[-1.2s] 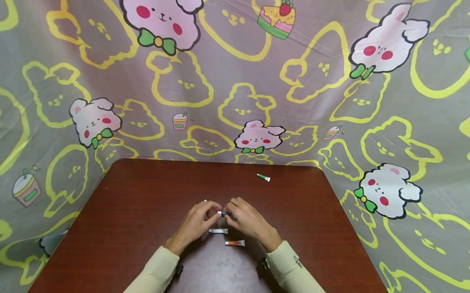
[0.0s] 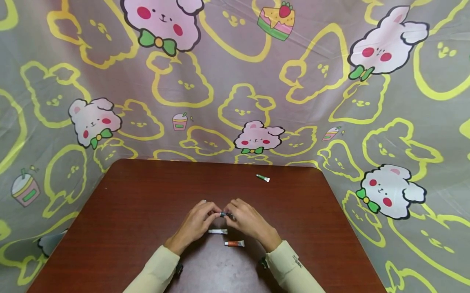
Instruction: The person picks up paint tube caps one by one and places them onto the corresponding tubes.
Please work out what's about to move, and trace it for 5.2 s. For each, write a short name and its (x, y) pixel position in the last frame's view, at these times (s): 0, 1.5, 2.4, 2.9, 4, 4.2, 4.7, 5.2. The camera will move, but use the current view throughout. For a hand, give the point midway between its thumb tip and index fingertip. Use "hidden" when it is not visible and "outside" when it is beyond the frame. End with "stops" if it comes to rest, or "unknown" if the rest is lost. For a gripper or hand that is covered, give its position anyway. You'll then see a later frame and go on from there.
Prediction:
dark teal paint tube: (226, 214) (244, 213) (251, 215) (253, 217) stops
small white cap: hidden (237, 210) (245, 213) stops
left hand: (220, 216) (208, 209) (202, 204) (201, 200) stops
right hand: (225, 216) (243, 214) (251, 217) (254, 218) (253, 215) (253, 213) (255, 205) (258, 197)

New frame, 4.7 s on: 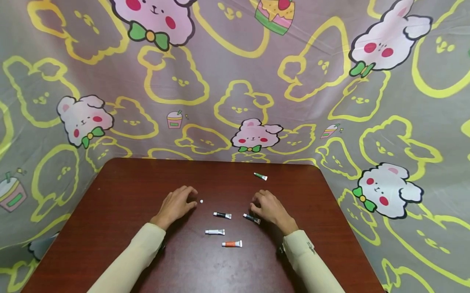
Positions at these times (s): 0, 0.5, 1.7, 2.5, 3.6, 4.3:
right hand: (253, 204) (256, 196) (259, 184) (258, 178) (260, 179) (261, 182)

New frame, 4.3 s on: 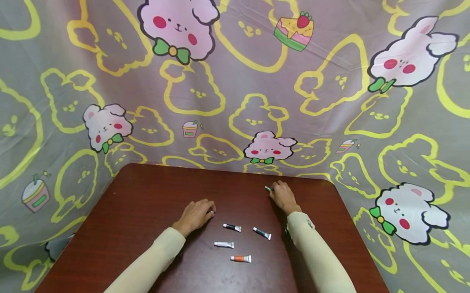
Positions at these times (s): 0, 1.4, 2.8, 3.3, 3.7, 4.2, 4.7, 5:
green paint tube: (269, 190) (251, 196) (243, 211) (242, 216) (240, 219) stops
small white cap: (212, 212) (216, 211) (225, 211) (228, 214) (230, 216) (233, 217) stops
left hand: (213, 214) (216, 213) (227, 213) (230, 216) (231, 218) (233, 219) stops
right hand: (272, 193) (252, 198) (245, 212) (244, 218) (243, 220) stops

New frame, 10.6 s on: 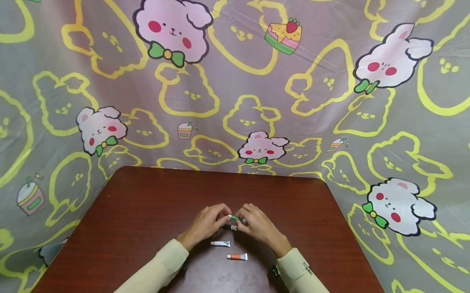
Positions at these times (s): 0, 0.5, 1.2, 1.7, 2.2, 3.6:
green paint tube: (236, 218) (236, 219) (236, 219) (235, 220) (233, 215) (233, 206)
small white cap: (230, 216) (230, 217) (229, 218) (228, 218) (226, 212) (226, 203)
left hand: (230, 217) (229, 217) (229, 220) (228, 221) (223, 215) (207, 213)
right hand: (237, 220) (237, 220) (237, 222) (236, 222) (234, 217) (232, 206)

